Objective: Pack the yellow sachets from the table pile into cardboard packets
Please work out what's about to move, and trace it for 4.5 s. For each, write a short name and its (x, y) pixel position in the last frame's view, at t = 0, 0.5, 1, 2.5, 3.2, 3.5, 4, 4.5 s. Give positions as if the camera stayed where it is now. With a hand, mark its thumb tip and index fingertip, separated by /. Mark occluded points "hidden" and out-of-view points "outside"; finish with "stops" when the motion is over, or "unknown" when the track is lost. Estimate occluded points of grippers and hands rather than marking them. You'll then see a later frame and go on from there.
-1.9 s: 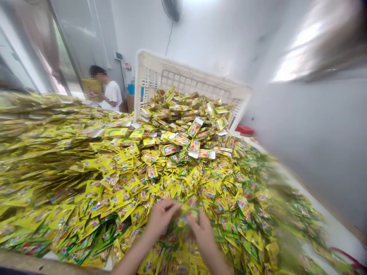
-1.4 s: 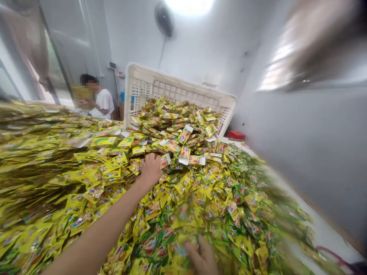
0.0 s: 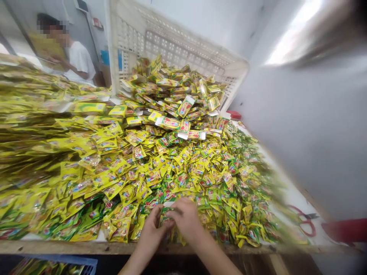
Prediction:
yellow cardboard packet: (167, 214) (169, 217) (168, 226) hidden hidden hidden hidden hidden
bunch of yellow sachets: hidden hidden hidden (151, 224) (176, 210) (179, 210) (188, 193) (192, 199)
left hand: (174, 218)/(170, 206) (170, 220)/(172, 209) (165, 216)/(168, 209) unknown
right hand: (169, 209)/(169, 210) (178, 212)/(176, 209) (175, 213)/(171, 214) (147, 230)/(151, 222) (176, 215)/(175, 212) (173, 219)/(181, 208) (186, 203)/(184, 203) (185, 211)/(191, 205)

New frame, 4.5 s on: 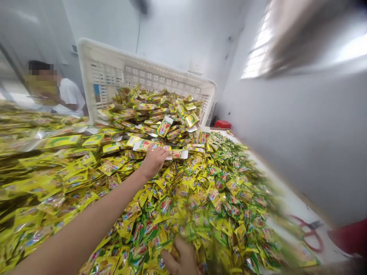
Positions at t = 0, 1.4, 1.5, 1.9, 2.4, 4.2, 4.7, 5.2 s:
yellow cardboard packet: (166, 151) (159, 259) (156, 259) (156, 270) (151, 274) hidden hidden hidden
yellow cardboard packet: (147, 145) (147, 145) (147, 145) (147, 145) (147, 145) (147, 145) (147, 171) (127, 253)
bunch of yellow sachets: (177, 233) (162, 242) hidden hidden hidden hidden hidden hidden
bunch of yellow sachets: hidden hidden hidden hidden hidden (127, 213) (148, 227) (164, 235)
left hand: (163, 159)/(169, 155) (164, 263)/(163, 246) (159, 266)/(159, 246) (146, 267)/(155, 252) (145, 259)/(151, 248) (117, 213)/(123, 207) (141, 179)/(139, 176) (126, 254)/(132, 232)
right hand: (166, 252)/(176, 241) (166, 245)/(164, 243) (159, 253)/(157, 259) (161, 259)/(163, 257) (155, 255)/(151, 255) (129, 218)/(136, 210) (142, 229)/(147, 221) (160, 237)/(165, 229)

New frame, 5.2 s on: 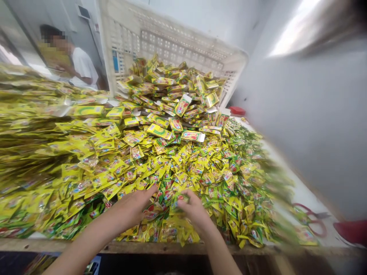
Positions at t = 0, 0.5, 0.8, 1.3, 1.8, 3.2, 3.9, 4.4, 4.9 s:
yellow cardboard packet: (153, 208) (173, 205) (164, 208) (162, 210) (162, 214) (163, 220) (163, 224) hidden hidden
bunch of yellow sachets: (181, 199) (182, 195) (170, 197) (162, 204) hidden hidden hidden hidden hidden
left hand: (152, 209)/(155, 193) (176, 203)/(174, 192) (163, 205)/(163, 197) (158, 209)/(158, 200) (163, 218)/(165, 208) (157, 212)/(160, 205) (158, 223)/(162, 214) unknown
right hand: (179, 201)/(181, 195) (187, 194)/(185, 189) (174, 198)/(169, 198) (168, 205)/(162, 203) (164, 217)/(159, 213) (168, 210)/(164, 207) (165, 218)/(164, 212) (201, 204)/(203, 195) (210, 209)/(204, 201)

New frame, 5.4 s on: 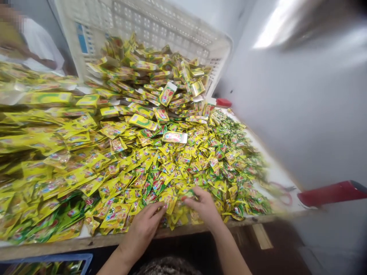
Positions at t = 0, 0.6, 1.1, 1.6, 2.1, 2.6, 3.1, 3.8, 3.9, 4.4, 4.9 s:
yellow cardboard packet: (174, 137) (174, 137) (174, 137) (181, 141) (165, 200) (150, 212) (151, 220) (154, 213) (154, 214) (157, 212) (158, 214)
bunch of yellow sachets: (186, 198) (163, 202) (182, 198) (176, 194) (171, 189) hidden hidden hidden hidden hidden hidden
left hand: (159, 214)/(168, 207) (148, 218)/(156, 211) (177, 192)/(179, 194) (175, 148)/(180, 139) (169, 202)/(165, 189) (160, 213)/(162, 199) (148, 212)/(155, 203) (152, 203)/(154, 196) (153, 204)/(155, 199) (156, 212)/(158, 202) (157, 212)/(160, 200)
right hand: (184, 200)/(187, 201) (165, 204)/(166, 200) (178, 201)/(178, 203) unknown

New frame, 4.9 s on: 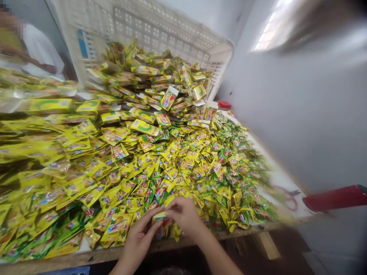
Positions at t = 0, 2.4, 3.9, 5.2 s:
left hand: (160, 222)/(163, 209) (145, 184)/(142, 169) (170, 191)/(166, 183) (75, 183)/(82, 167)
right hand: (164, 212)/(165, 212) (159, 170)/(155, 154) (226, 138)/(228, 137) (125, 187)/(101, 162)

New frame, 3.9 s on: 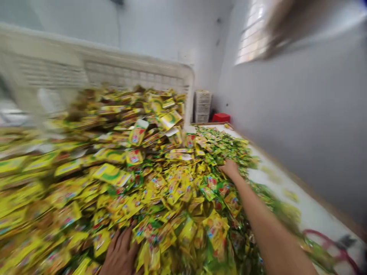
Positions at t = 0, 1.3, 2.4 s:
left hand: (139, 271)/(136, 253) outside outside
right hand: (218, 166)/(222, 164) outside/(29, 247) outside

